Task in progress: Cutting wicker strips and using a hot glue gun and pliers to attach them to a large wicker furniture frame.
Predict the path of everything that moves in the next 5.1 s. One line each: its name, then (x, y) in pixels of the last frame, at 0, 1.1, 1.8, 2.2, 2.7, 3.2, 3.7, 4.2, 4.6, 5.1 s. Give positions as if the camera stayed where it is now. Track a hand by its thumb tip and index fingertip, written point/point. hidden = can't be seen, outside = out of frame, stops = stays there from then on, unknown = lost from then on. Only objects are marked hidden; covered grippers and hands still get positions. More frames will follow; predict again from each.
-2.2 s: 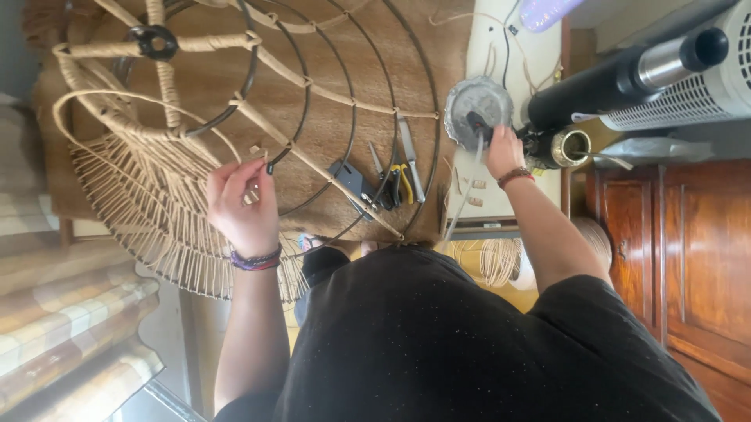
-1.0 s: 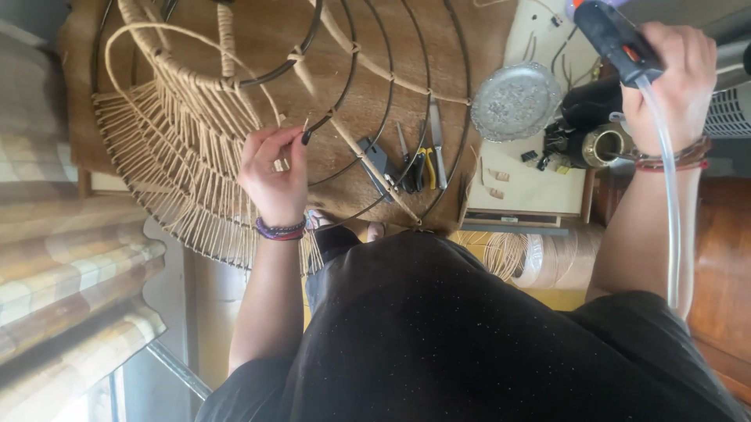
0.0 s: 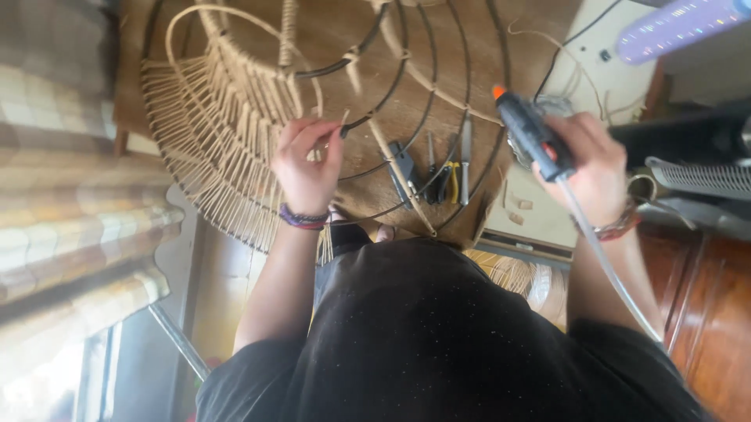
black hot glue gun: (534, 135) (409, 136) (411, 137) (410, 137) (413, 131) (412, 133) (413, 128) (507, 145) (536, 146) (536, 134)
right hand: (544, 143)/(543, 123) (406, 158)/(421, 140) (407, 158)/(422, 140) (406, 157)/(423, 141) (409, 153)/(424, 133) (407, 154)/(424, 135) (409, 149)/(426, 131) (498, 157)/(517, 145) (535, 166)/(553, 147) (537, 156)/(554, 131)

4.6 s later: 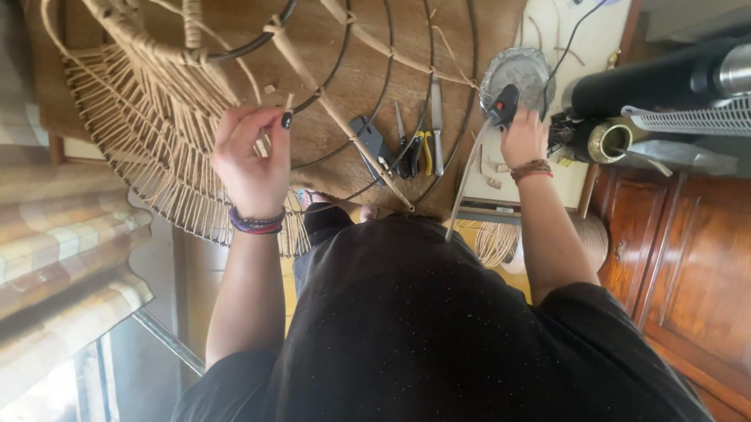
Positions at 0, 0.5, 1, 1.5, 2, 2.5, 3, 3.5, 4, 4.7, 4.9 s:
woven-in tan wicker strand: (290, 102) (289, 99) (288, 100) (288, 101) (290, 102) (293, 117) (288, 140) (253, 125) (271, 122) stops
loose tan wicker strip: hidden (484, 85) (480, 79) (559, 53) (486, 5) (372, 48) (263, 86) (281, 92) (266, 91) (265, 86) (271, 84)
left hand: (274, 115)/(282, 112) (280, 113)/(282, 111) (276, 114)/(279, 109) (278, 116)/(280, 109) (281, 114)/(281, 109) (282, 126)/(284, 122) (278, 142)/(280, 139) (255, 144)/(255, 124) (266, 141)/(262, 123) stops
right hand: (506, 129)/(522, 107) (507, 117)/(523, 89) (476, 88)/(477, 85) (610, 5)/(601, 12) (501, 14)/(496, 14) (403, 69)/(389, 67) (272, 119)/(270, 117) (283, 112)/(285, 105) (256, 104)/(263, 93) (257, 102)/(262, 95) (261, 99)/(264, 94)

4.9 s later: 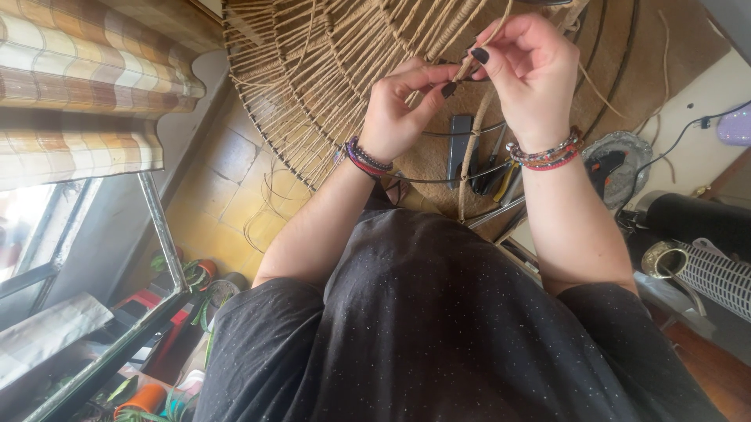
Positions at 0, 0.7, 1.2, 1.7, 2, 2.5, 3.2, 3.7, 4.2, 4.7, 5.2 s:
yellow-handled pliers: (502, 177) (502, 177) (502, 177) (502, 177) (502, 177) (514, 158) (536, 125) (516, 100) (516, 95) (519, 88) (519, 89)
loose tan wicker strip: (493, 38) (491, 37) (492, 38) (483, 50) (488, 47) (492, 46) (492, 47) (490, 44) (494, 42) (495, 41) (500, 37)
left hand: (440, 88)/(455, 68) (456, 84)/(458, 77) (456, 85)/(457, 78) (459, 85)/(461, 80) (465, 87)/(465, 83) (465, 87)/(467, 82) (464, 87)/(466, 80) (463, 88)/(463, 83) (452, 79)/(457, 86) (427, 96)/(411, 111) (447, 127)/(424, 125)
right hand: (478, 46)/(485, 44) (475, 48)/(481, 47) (473, 51)/(480, 50) (552, 147)/(546, 142) (488, 182)/(518, 172) (482, 178)/(517, 171) (550, 145)/(549, 120) (541, 125)/(539, 89) (538, 97)/(534, 86) stops

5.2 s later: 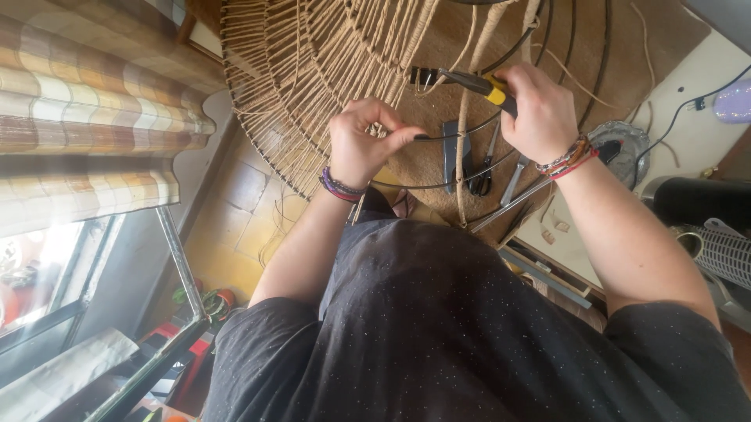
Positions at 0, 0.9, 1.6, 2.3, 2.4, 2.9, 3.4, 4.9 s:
yellow-handled pliers: (490, 91) (483, 96) (488, 98) (486, 93) (486, 95) (471, 101) (467, 109) (505, 150)
dark gray plier stapler: (456, 154) (456, 154) (456, 154) (456, 154) (456, 154) (456, 154) (456, 154) (483, 115)
loose tan wicker strip: (466, 47) (472, 50) (475, 47) (479, 43) (481, 44) (466, 44) (459, 50) (451, 53)
left hand: (419, 130)/(400, 131) (433, 89)/(439, 86) (444, 99)/(440, 93) (435, 91)/(437, 79) (436, 86)/(442, 82) (429, 88)/(435, 88) (427, 84)/(434, 102) (429, 88)/(441, 102)
right hand: (513, 95)/(503, 83) (504, 106)/(496, 84) (505, 107)/(500, 93) (501, 104)/(496, 87) (500, 108)/(497, 89) (483, 122)/(485, 101) (489, 123)/(487, 114) (462, 116)/(469, 127)

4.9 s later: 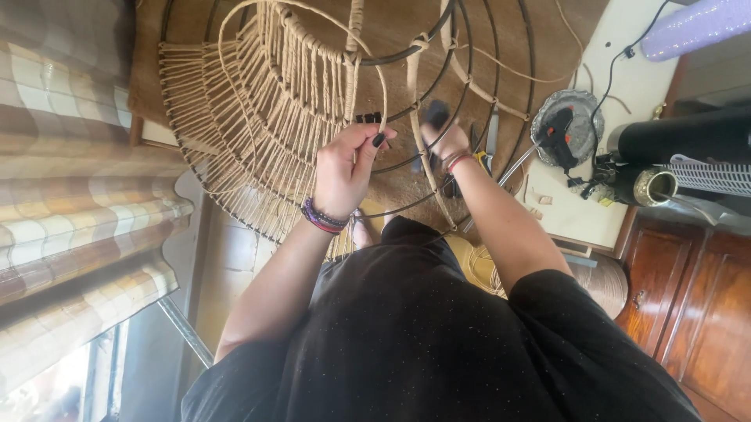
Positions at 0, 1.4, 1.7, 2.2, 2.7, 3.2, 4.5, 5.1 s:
dark gray plier stapler: (437, 121) (432, 129) (425, 132) (422, 129) (419, 133) (469, 144) (446, 129) (416, 116)
woven-in tan wicker strand: (380, 136) (366, 132) (369, 128) (373, 127) (377, 126) (373, 128) (396, 137) (402, 137)
loose tan wicker strip: (384, 96) (381, 95) (385, 93) (391, 91) (396, 87) (384, 95) (416, 108) (425, 104)
left hand: (375, 132)/(390, 141) (358, 134)/(368, 130) (359, 135)/(369, 129) (363, 133)/(372, 128) (365, 133)/(374, 130) (366, 133)/(375, 118) (395, 138)/(392, 140) (401, 145)/(398, 141)
right hand: (418, 128)/(428, 134) (437, 144)/(431, 119) (425, 146)/(418, 118) (420, 137)/(425, 112) (418, 139)/(421, 114) (456, 158)/(468, 147) (456, 156)/(466, 120) (435, 149)/(438, 114)

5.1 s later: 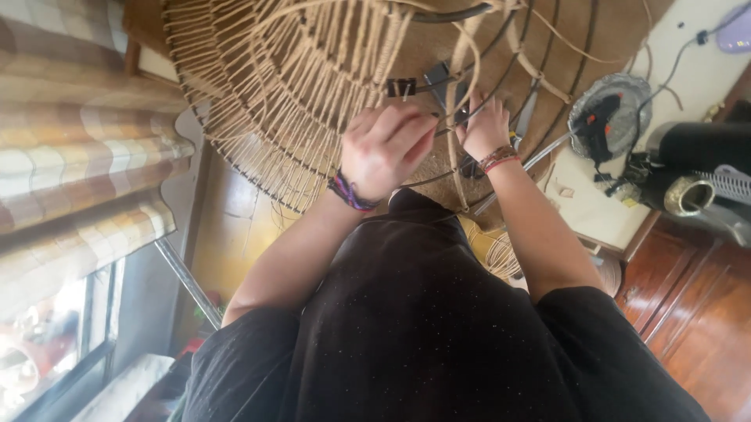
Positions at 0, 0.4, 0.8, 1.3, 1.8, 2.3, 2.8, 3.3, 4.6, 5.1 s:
yellow-handled pliers: (499, 148) (499, 148) (503, 136) (542, 179) (470, 139) (474, 126) (467, 123) (513, 153) (502, 154) (502, 154)
loose tan wicker strip: (472, 86) (471, 90) (473, 91) (473, 91) (475, 92) (478, 80) (467, 77) (435, 64) hidden hidden
small tan paper piece: (566, 192) (566, 192) (566, 192) (566, 192) (566, 192) (566, 192) (566, 192) (566, 192) (572, 194) (603, 183)
left hand: (434, 129)/(432, 125) (434, 123)/(438, 124) (433, 124)/(443, 120) (431, 127)/(435, 126) (426, 129)/(437, 124) (420, 117)/(429, 115) (418, 116)/(421, 117) (422, 121)/(411, 92) (558, 197)/(558, 189) (579, 184)/(589, 173)
right hand: (461, 126)/(472, 88) (506, 166)/(512, 154) (489, 152)/(518, 139) (542, 199)/(548, 180) (483, 148)/(470, 114) (485, 128)/(474, 109) (481, 114)/(473, 110) (513, 170)/(517, 143) (571, 246)/(566, 237) (599, 176)/(611, 163)

